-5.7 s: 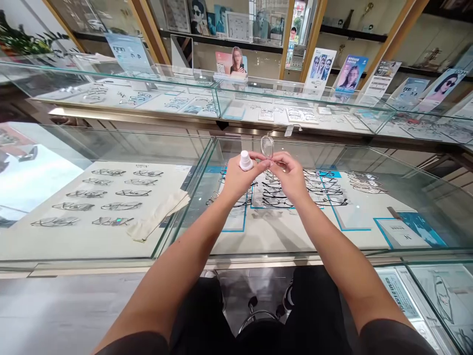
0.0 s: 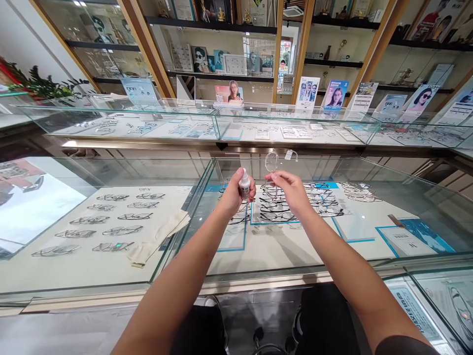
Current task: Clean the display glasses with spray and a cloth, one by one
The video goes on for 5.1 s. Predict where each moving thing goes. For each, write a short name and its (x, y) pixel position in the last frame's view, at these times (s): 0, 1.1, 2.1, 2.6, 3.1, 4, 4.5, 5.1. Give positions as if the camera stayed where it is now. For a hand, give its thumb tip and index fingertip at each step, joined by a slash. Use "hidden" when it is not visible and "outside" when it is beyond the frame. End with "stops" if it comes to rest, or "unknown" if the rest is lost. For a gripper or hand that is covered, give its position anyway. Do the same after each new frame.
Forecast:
clear-framed eyeglasses: (273, 168) (255, 180) (272, 174) (275, 172) (274, 173) (274, 177) (274, 177) (237, 166)
small white spray bottle: (245, 184) (245, 184) (251, 185) (197, 166) (177, 176) (173, 182) stops
beige cleaning cloth: (157, 238) (157, 238) (157, 238) (157, 238) (157, 238) (167, 233) (155, 236) (205, 167)
left hand: (242, 165)/(250, 189) (245, 171)/(245, 194) (258, 177)/(249, 200) (207, 175)/(201, 173) (196, 183)/(182, 174) (178, 227)/(174, 223) (172, 221)/(163, 225) (213, 163)/(211, 161)
right hand: (271, 175)/(267, 179) (259, 184)/(252, 195) (274, 172)/(267, 178) (277, 171)/(271, 175) (277, 172)/(272, 175) (276, 176)/(273, 179) (275, 177)/(272, 180) (235, 166)/(234, 172)

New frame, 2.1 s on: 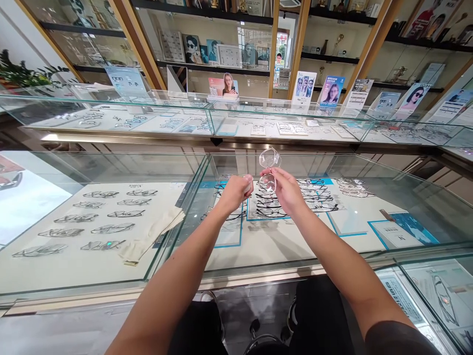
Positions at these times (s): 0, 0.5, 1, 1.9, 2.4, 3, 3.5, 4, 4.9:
clear-framed eyeglasses: (268, 171) (272, 168) (270, 170) (271, 173) (270, 174) (233, 162) (225, 168) (224, 170) (222, 172)
small white spray bottle: (248, 181) (191, 162) (170, 173) (164, 179) stops
beige cleaning cloth: (151, 235) (151, 235) (151, 235) (161, 231) (149, 233) (201, 162) (198, 162) (203, 165) (209, 167)
left hand: (254, 174)/(245, 197) (201, 172)/(195, 169) (190, 179)/(175, 170) (172, 225)/(167, 220) (165, 219)/(156, 223) (208, 159)/(205, 157) (211, 166)/(207, 167) (202, 164)/(215, 156) (219, 172)/(219, 165)
right hand: (270, 168)/(263, 174) (274, 167)/(268, 171) (273, 168)/(269, 172) (272, 172)/(269, 175) (271, 173)/(269, 176) (231, 162)/(229, 168) (226, 174)/(223, 181) (225, 175)/(222, 183) (221, 180)/(224, 189)

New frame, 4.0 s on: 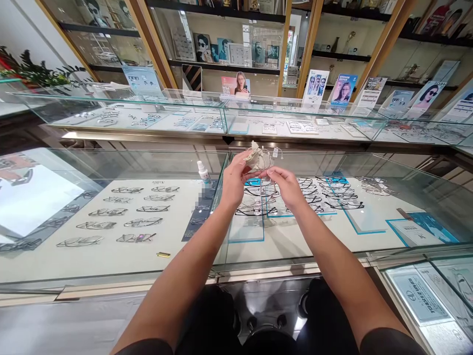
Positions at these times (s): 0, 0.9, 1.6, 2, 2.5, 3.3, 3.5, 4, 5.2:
clear-framed eyeglasses: (264, 165) (263, 167) (260, 170) (256, 173) (255, 173) (260, 171) (260, 172) (261, 170) (255, 174)
beige cleaning cloth: (255, 159) (258, 161) (264, 162) (258, 165) (258, 166) (263, 161) (262, 164) (265, 160) (257, 167)
left hand: (246, 159)/(254, 152) (261, 166)/(256, 160) (265, 169)/(260, 167) (254, 159)/(254, 171) (254, 159)/(250, 172) (260, 165)/(260, 165) (264, 169)/(258, 164) (264, 166)/(262, 166) (251, 158)/(253, 168)
right hand: (267, 170)/(261, 177) (264, 174)/(263, 183) (262, 177)/(256, 182) (259, 177)/(254, 184) (255, 181)/(251, 186) (263, 175)/(260, 180) (260, 178)/(258, 181) (263, 176)/(259, 184) (257, 181)/(253, 184)

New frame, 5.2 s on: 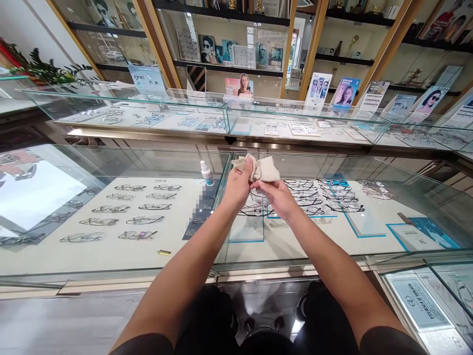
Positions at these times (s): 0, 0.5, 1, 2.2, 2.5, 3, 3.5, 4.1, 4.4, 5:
clear-framed eyeglasses: (256, 175) (287, 160) (274, 165) (278, 164) (280, 162) (277, 164) (272, 164) (274, 167) (279, 163) (281, 163)
beige cleaning cloth: (259, 169) (261, 166) (268, 181) (271, 182) (273, 182) (266, 180) (258, 175) (260, 178) (267, 176) (266, 175)
left hand: (254, 159)/(255, 169) (255, 159)/(261, 161) (272, 174)/(276, 172) (276, 177)/(275, 176) (277, 176)/(278, 178) (271, 172)/(271, 171) (272, 174)/(268, 171) (264, 168)/(269, 172) (275, 178)/(273, 176) (261, 164)/(264, 173)
right hand: (258, 182)/(255, 185) (288, 162)/(283, 165) (275, 169)/(271, 172) (279, 167)/(275, 169) (282, 166)/(277, 168) (276, 169)/(271, 171) (272, 170)/(264, 170) (269, 172)/(265, 171) (278, 166)/(273, 167) (279, 166)/(276, 167)

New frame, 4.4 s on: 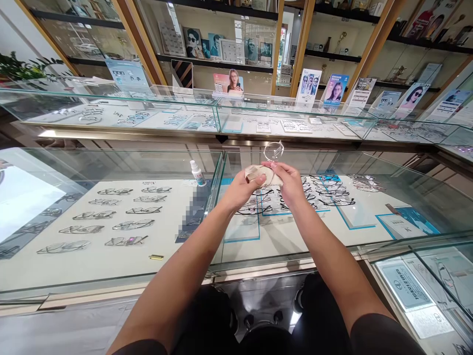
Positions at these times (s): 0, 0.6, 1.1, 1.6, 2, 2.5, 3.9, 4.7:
clear-framed eyeglasses: (271, 161) (273, 161) (286, 155) (288, 155) (301, 152) (288, 154) (262, 160) (246, 78)
beige cleaning cloth: (260, 175) (259, 174) (242, 155) (275, 180) (270, 176) (234, 163) hidden (219, 190)
left hand: (268, 176)/(266, 174) (254, 162)/(257, 172) (240, 157)/(242, 151) (278, 191)/(287, 168) (263, 188)/(275, 167) (236, 163)/(238, 156) (257, 169)/(239, 151) (241, 102)/(200, 73)
right hand: (270, 164)/(265, 165) (271, 164)/(268, 165) (285, 156)/(282, 159) (282, 160)/(280, 164) (299, 152)/(298, 155) (293, 155)/(291, 160) (270, 171)/(280, 152) (265, 109)/(281, 81)

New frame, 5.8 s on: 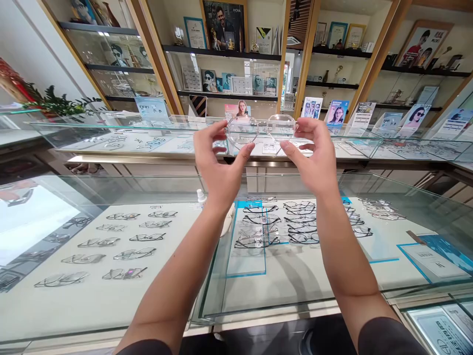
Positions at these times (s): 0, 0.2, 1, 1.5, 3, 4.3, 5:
left hand: (251, 145)/(227, 122) (249, 145)/(223, 121) (253, 145)/(228, 119) (255, 146)/(227, 122) (252, 145)/(230, 124) (260, 147)/(231, 128) (261, 148)/(233, 126)
right hand: (281, 146)/(295, 121) (278, 144)/(291, 124) (280, 147)/(295, 130) (281, 146)/(293, 129) (287, 147)/(295, 122) (290, 152)/(293, 125) (289, 150)/(293, 128)

